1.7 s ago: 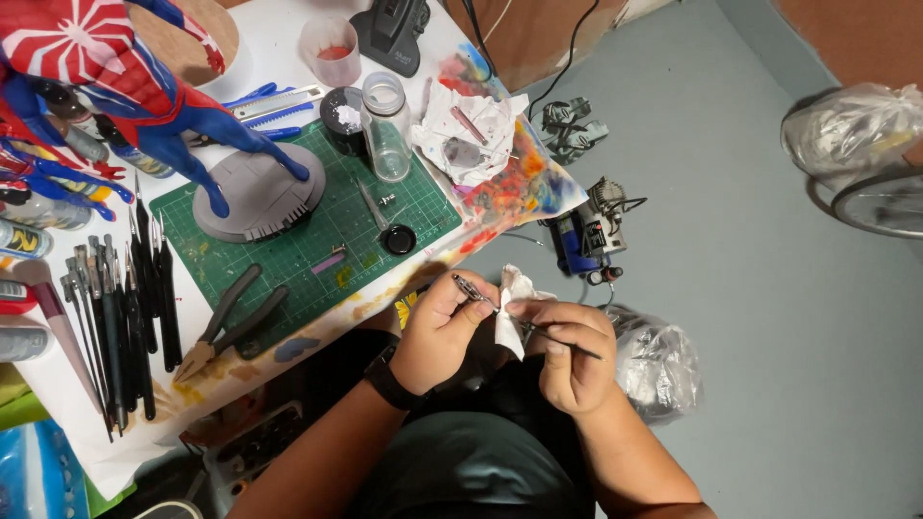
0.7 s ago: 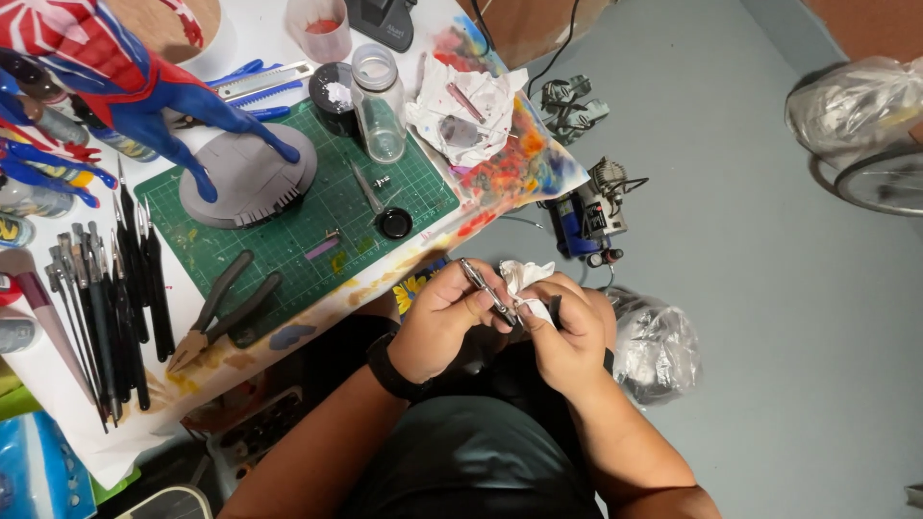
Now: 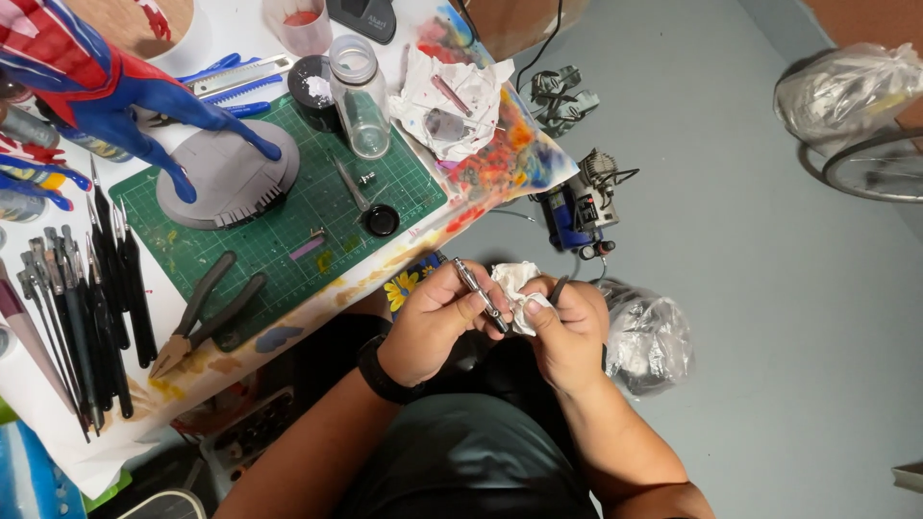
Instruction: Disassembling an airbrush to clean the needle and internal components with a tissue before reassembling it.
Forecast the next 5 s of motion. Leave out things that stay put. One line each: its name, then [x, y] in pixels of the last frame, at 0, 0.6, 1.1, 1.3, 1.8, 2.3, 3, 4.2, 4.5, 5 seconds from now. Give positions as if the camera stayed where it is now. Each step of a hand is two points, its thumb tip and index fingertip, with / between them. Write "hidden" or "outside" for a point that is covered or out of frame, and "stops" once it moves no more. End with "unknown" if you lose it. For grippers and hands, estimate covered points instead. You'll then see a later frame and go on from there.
silver airbrush body: [480, 294] [479, 295] [461, 309] [443, 316] [415, 312] [397, 312] [378, 297] [390, 303] [389, 305] [284, 336]
crumpled white tissue: [519, 293] [518, 293] [519, 233] [476, 184] [419, 154] [423, 164] stops
thin black tool: [555, 291] [550, 280] [549, 255] hidden hidden hidden [447, 316] [459, 303] [459, 300] [352, 265]
left hand: [485, 295]/[493, 286] [482, 293]/[491, 284] [466, 309]/[473, 299] [448, 314]/[455, 306] [420, 311]/[427, 303] [404, 309]/[408, 299] [379, 299]/[374, 287] [401, 303]/[388, 290] [402, 311]/[389, 292] [299, 332]/[296, 320]
right hand: [526, 297]/[520, 292] [529, 297]/[523, 287] [518, 255]/[516, 245] [474, 205]/[459, 193] [418, 181]/[415, 143] [434, 184]/[431, 175] [405, 320]/[407, 293] [431, 301]/[426, 297] [431, 297]/[427, 295] [365, 261]/[335, 245]

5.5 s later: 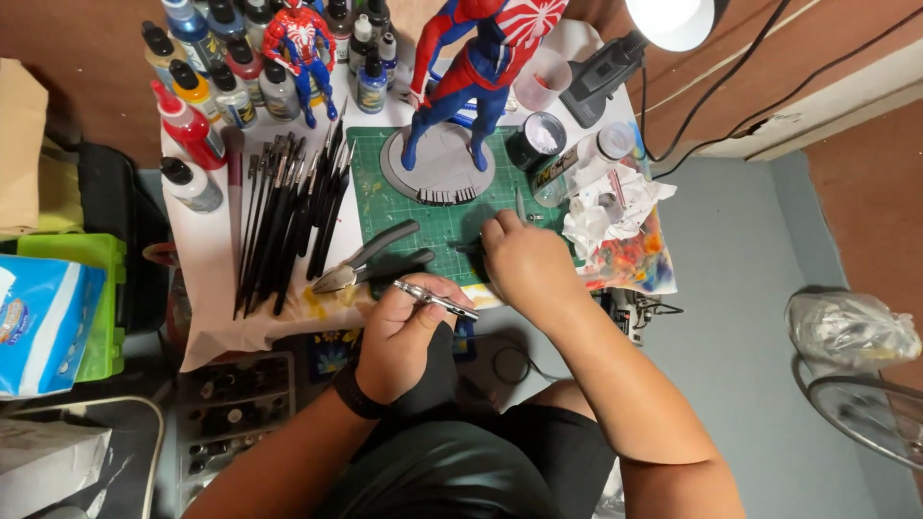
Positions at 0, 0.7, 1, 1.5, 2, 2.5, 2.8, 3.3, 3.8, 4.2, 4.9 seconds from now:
silver airbrush body: [436, 300] [514, 328] [544, 340] [556, 356] stops
thin black tool: [466, 247] [605, 351] [629, 377] [630, 392] [622, 384] [620, 387] [613, 385] [619, 394] [620, 397] [607, 395] [603, 391]
small metal airbrush trigger: [511, 276] [558, 346] [585, 364] [593, 378] [585, 375] [585, 378] hidden hidden hidden hidden hidden
left hand: [444, 298]/[447, 289] [522, 332]/[527, 325] [551, 344]/[560, 338] [563, 362]/[571, 355] [560, 360]/[567, 354] [558, 361]/[565, 355] [559, 365]/[566, 359] [567, 364]/[573, 358] stops
right hand: [493, 254]/[498, 244] [560, 348]/[559, 341] [580, 374]/[585, 363] [585, 387]/[593, 380] [587, 371]/[588, 363] [587, 383]/[584, 377] [581, 376]/[578, 375] [586, 374]/[589, 374] [594, 374]/[593, 373] [589, 372]/[586, 367] [591, 372]/[585, 369]

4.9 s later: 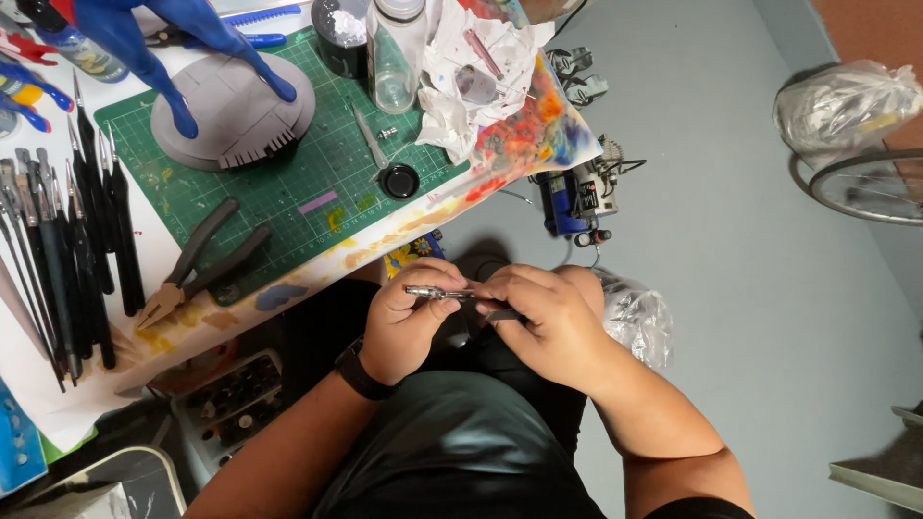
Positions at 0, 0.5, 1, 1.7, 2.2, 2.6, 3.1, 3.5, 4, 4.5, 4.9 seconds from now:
silver airbrush body: [440, 293] [440, 295] [440, 296] [440, 298] [439, 302] [439, 303] [437, 313] [442, 318] stops
thin black tool: [500, 316] [500, 316] [487, 317] [520, 305] [515, 312] [515, 312] [520, 333] [524, 334] [510, 344] stops
left hand: [462, 295]/[462, 284] [464, 297]/[462, 286] [464, 301]/[462, 290] [464, 302]/[460, 286] [464, 305]/[458, 287] [465, 306]/[458, 287] [472, 313]/[465, 298] [476, 321]/[468, 304] stops
right hand: [482, 299]/[475, 299] [488, 303]/[479, 300] [483, 299]/[478, 285] [479, 292]/[473, 296] [482, 297]/[475, 295] [480, 301]/[474, 297] [481, 314]/[478, 309] [485, 319]/[487, 312] stops

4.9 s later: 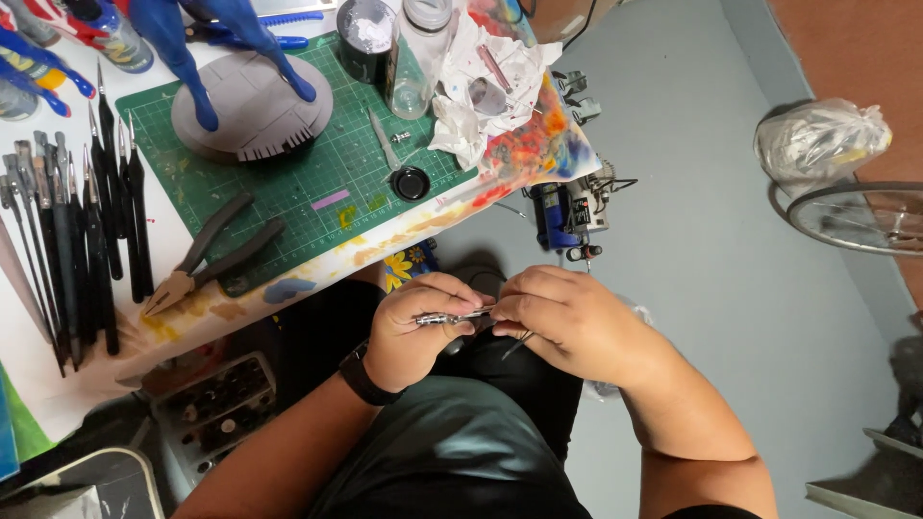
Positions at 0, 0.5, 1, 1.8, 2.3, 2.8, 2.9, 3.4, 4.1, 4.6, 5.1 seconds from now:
silver airbrush body: [450, 316] [481, 323] [502, 323] [499, 331] [498, 325] [503, 301] [502, 299] [497, 302] [490, 294] stops
thin black tool: [516, 345] [550, 347] [569, 353] [554, 354] [560, 351] [546, 344] [546, 343] [542, 341] [531, 284] [510, 285] [530, 290]
left hand: [487, 322]/[479, 305] [511, 333]/[505, 314] [533, 336]/[526, 318] [528, 339]/[525, 321] [526, 331]/[521, 316] [509, 303]/[507, 294] [510, 301]/[507, 293] [507, 303]/[503, 293] [509, 291]/[499, 297] [504, 282]/[492, 293] [495, 291]/[494, 292]
right hand: [494, 319]/[494, 313] [524, 332]/[528, 321] [542, 341]/[545, 330] [539, 334]/[540, 328] [527, 334]/[528, 326] [522, 325]/[526, 293] [525, 322]/[525, 292] [518, 321]/[517, 295] [503, 290]/[496, 297] [494, 294]/[488, 299] [504, 296]/[497, 298]

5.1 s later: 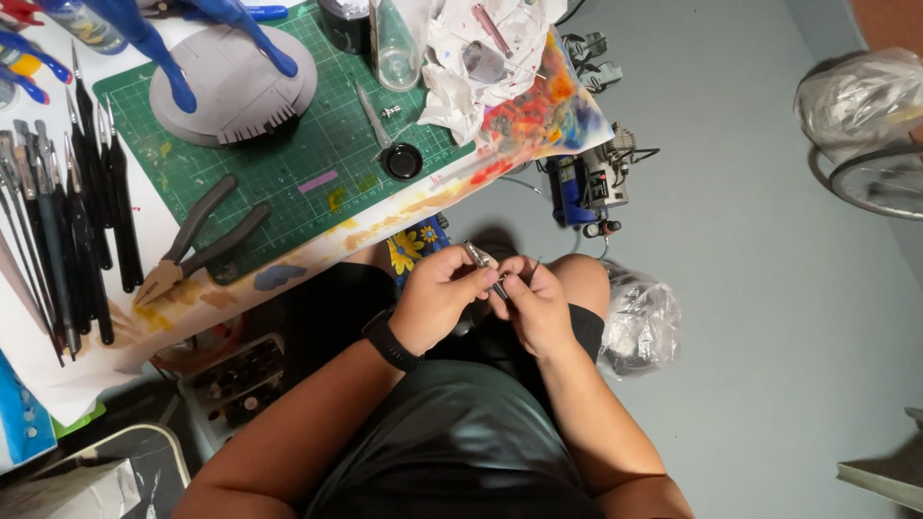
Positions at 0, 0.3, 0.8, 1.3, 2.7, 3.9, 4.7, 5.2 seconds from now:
silver airbrush body: [486, 270] [487, 289] [487, 291] [488, 290] [485, 282] stops
thin black tool: [534, 268] [537, 323] [544, 338] [542, 337] [532, 325] [554, 272] [550, 268] [546, 266]
left hand: [496, 269]/[495, 271] [500, 290]/[503, 284] [502, 295]/[507, 284] [501, 292]/[505, 281] [502, 288]/[503, 276] [504, 275]/[501, 277] stops
right hand: [507, 275]/[499, 277] [512, 307]/[511, 291] [522, 316]/[521, 307] [523, 317]/[522, 308] [515, 305]/[515, 294] [510, 274]/[508, 281] stops

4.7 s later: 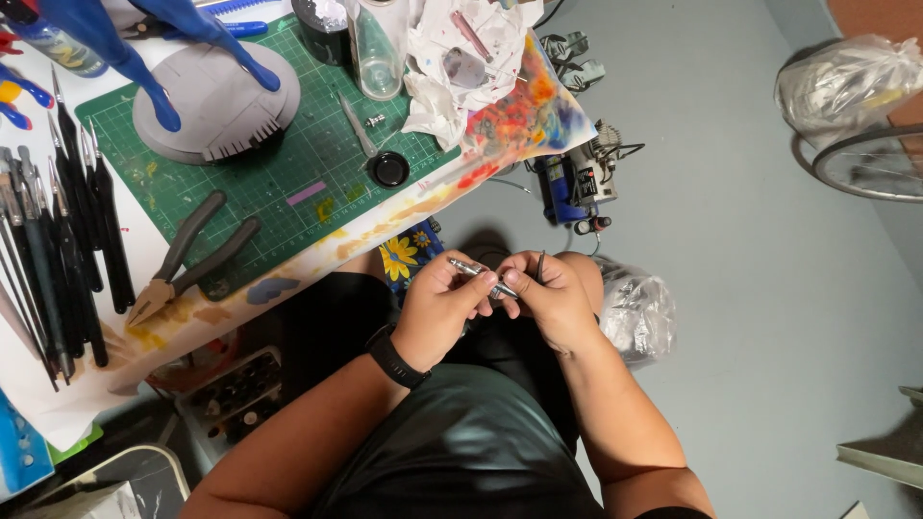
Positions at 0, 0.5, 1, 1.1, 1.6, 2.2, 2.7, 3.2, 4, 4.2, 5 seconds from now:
silver airbrush body: [483, 278] [481, 279] [478, 277] [478, 276] [476, 272] [493, 292] [490, 303] [476, 272] stops
thin black tool: [541, 267] [536, 266] [533, 266] [533, 266] [527, 284] [525, 278] [517, 284] [498, 256] stops
left hand: [494, 275]/[491, 280] [494, 275]/[491, 278] [493, 272]/[491, 277] [493, 273]/[490, 278] [483, 264]/[473, 274] [491, 287]/[489, 309] [485, 301]/[492, 326] [471, 268]/[474, 288] stops
right hand: [502, 272]/[499, 276] [496, 272]/[495, 278] [496, 267]/[492, 276] [496, 269]/[494, 276] [496, 282]/[493, 259] [505, 273]/[489, 283] [497, 293]/[483, 288] [481, 264]/[469, 259] [480, 267]/[467, 262] stops

